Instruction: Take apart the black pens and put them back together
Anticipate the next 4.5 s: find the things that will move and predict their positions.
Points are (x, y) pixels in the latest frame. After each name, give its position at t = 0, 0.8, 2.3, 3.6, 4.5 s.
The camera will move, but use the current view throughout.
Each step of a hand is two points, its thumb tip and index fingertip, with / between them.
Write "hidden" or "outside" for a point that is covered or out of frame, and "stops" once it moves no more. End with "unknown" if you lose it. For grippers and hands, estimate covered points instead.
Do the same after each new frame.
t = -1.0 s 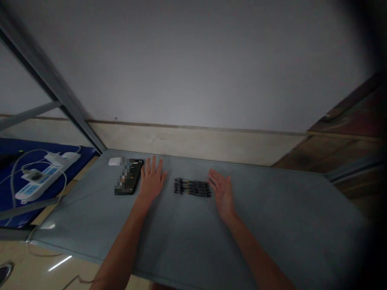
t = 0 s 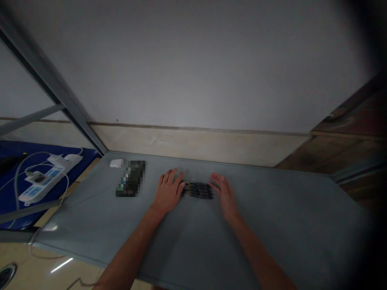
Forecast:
left hand: (184, 184)/(185, 173) (193, 195)/(196, 181) (161, 178)/(154, 167) (193, 197)/(194, 193) (195, 195)/(193, 196)
right hand: (223, 177)/(213, 176) (198, 192)/(196, 180) (198, 193)/(195, 180) (202, 197)/(199, 195) (201, 193)/(201, 198)

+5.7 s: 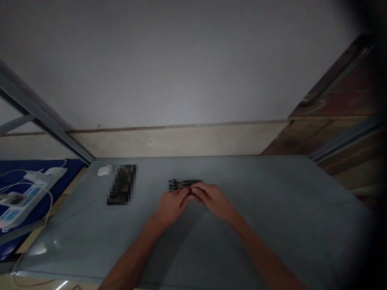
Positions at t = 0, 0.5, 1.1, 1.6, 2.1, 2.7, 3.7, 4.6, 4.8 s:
black pen barrel: (187, 193) (187, 192) (180, 194) (175, 192) (178, 194) (166, 186) (151, 178) (173, 192) (171, 190)
black pen grip section: (201, 190) (201, 189) (200, 187) (205, 185) (188, 197) stops
left hand: (191, 196)/(190, 194) (190, 194)/(191, 197) (187, 191)/(185, 198) (183, 185)/(178, 198) (185, 190)/(183, 196) (171, 179)/(169, 183) (156, 171)/(157, 173) (181, 184)/(181, 191) (177, 182)/(178, 192)
right hand: (193, 189)/(188, 192) (195, 192)/(189, 192) (197, 188)/(192, 187) (199, 187)/(196, 184) (192, 189)/(191, 194) (200, 179)/(199, 186) (203, 176)/(204, 186) (200, 178)/(203, 194) (198, 180)/(198, 189)

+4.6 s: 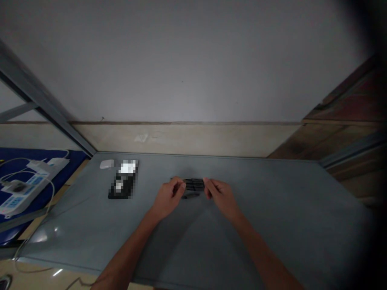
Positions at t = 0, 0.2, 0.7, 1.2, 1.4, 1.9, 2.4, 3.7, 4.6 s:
black pen barrel: (176, 190) (174, 188) (175, 188) (171, 186) (173, 187) (172, 186) (170, 185) (173, 186) (171, 185)
left hand: (184, 183)/(184, 189) (180, 180)/(180, 191) (183, 181)/(182, 189) (180, 178)/(177, 189) (181, 180)/(180, 190) (181, 179)/(179, 189) (179, 177)/(176, 188) (182, 179)/(180, 189) (178, 176)/(179, 189)
right hand: (205, 178)/(207, 194) (203, 180)/(202, 189) (205, 178)/(208, 194) (204, 180)/(204, 191) (205, 179)/(207, 193) (202, 180)/(204, 194) (201, 182)/(201, 191) (205, 179)/(205, 193) (202, 181)/(201, 186)

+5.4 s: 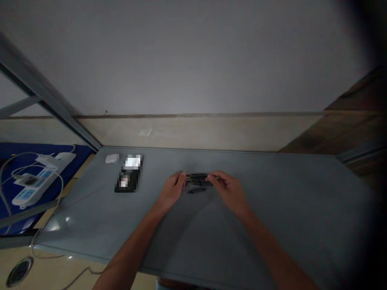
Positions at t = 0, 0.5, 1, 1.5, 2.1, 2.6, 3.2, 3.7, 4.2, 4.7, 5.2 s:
black pen barrel: (178, 180) (181, 182) (184, 184) (192, 187) (191, 186) (190, 189) (182, 183) (181, 181) (188, 187) stops
black pen grip section: (197, 190) (197, 190) (197, 190) (197, 190) (197, 190) (197, 191) (198, 191) (210, 184) (209, 178) stops
left hand: (185, 171)/(185, 185) (189, 175)/(188, 186) (191, 180)/(189, 183) (200, 190)/(196, 189) (196, 185)/(197, 183) (200, 188)/(192, 190) (190, 177)/(184, 185) (190, 177)/(183, 185) (197, 185)/(190, 189) (196, 183)/(188, 189) (197, 186)/(194, 185)
right hand: (209, 175)/(207, 178) (212, 173)/(213, 188) (210, 173)/(210, 183) (201, 183)/(202, 192) (203, 181)/(204, 191) (202, 184)/(198, 194) (203, 192)/(201, 192) (205, 185)/(203, 183) (214, 174)/(212, 173) (217, 171)/(215, 171) (210, 175)/(210, 174)

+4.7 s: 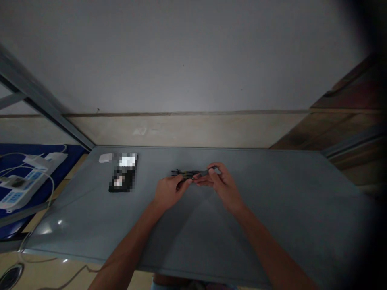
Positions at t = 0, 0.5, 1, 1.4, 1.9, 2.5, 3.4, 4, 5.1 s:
black pen barrel: (181, 184) (183, 184) (186, 182) (187, 183) (189, 183) (188, 182) (190, 183) (189, 187) (186, 180)
black pen grip section: (202, 175) (201, 176) (199, 176) (198, 181) hidden hidden hidden hidden (197, 183)
left hand: (190, 180)/(182, 187) (191, 183)/(188, 182) (191, 183)/(190, 183) (193, 186)/(190, 181) (193, 186)/(192, 186) (191, 184)/(190, 187) (192, 185)/(190, 189) (194, 188)/(190, 187) (187, 179)/(188, 177)
right hand: (210, 168)/(209, 168) (203, 172)/(204, 170) (203, 173)/(203, 171) (195, 181)/(193, 179) (195, 181)/(199, 191) (194, 184)/(195, 190) (195, 182)/(199, 191) (193, 184)/(199, 193) (194, 184)/(194, 190)

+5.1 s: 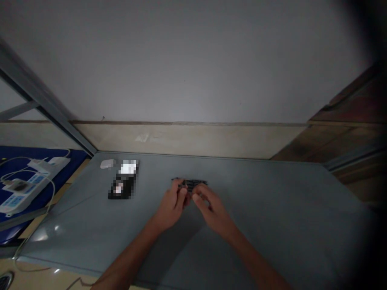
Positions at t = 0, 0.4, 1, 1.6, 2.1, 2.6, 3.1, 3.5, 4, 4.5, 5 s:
black pen barrel: (186, 190) (181, 183) (209, 190) (221, 187) (222, 186) (222, 186) (221, 185) (221, 186) (221, 186) (222, 192) (223, 187)
black pen grip section: (196, 193) (194, 187) (195, 204) (207, 205) (208, 204) (208, 205) (209, 205) (207, 205) (207, 205) (209, 211) (208, 206)
left hand: (186, 189)/(188, 186) (179, 181)/(179, 180) (199, 206)/(194, 205) (155, 172)/(145, 160) (157, 172)/(149, 160) (158, 171)/(150, 164) (152, 172)/(142, 167) (152, 172)/(142, 165) (152, 173)/(141, 163) (155, 173)/(144, 162) (160, 175)/(152, 164)
right hand: (193, 194)/(193, 200) (199, 186)/(195, 189) (219, 176)/(211, 189) (229, 172)/(220, 184) (231, 172)/(224, 182) (230, 173)/(225, 182) (229, 173)/(223, 182) (229, 173)/(223, 182) (228, 172)/(223, 181) (225, 178)/(227, 186) (227, 176)/(227, 185)

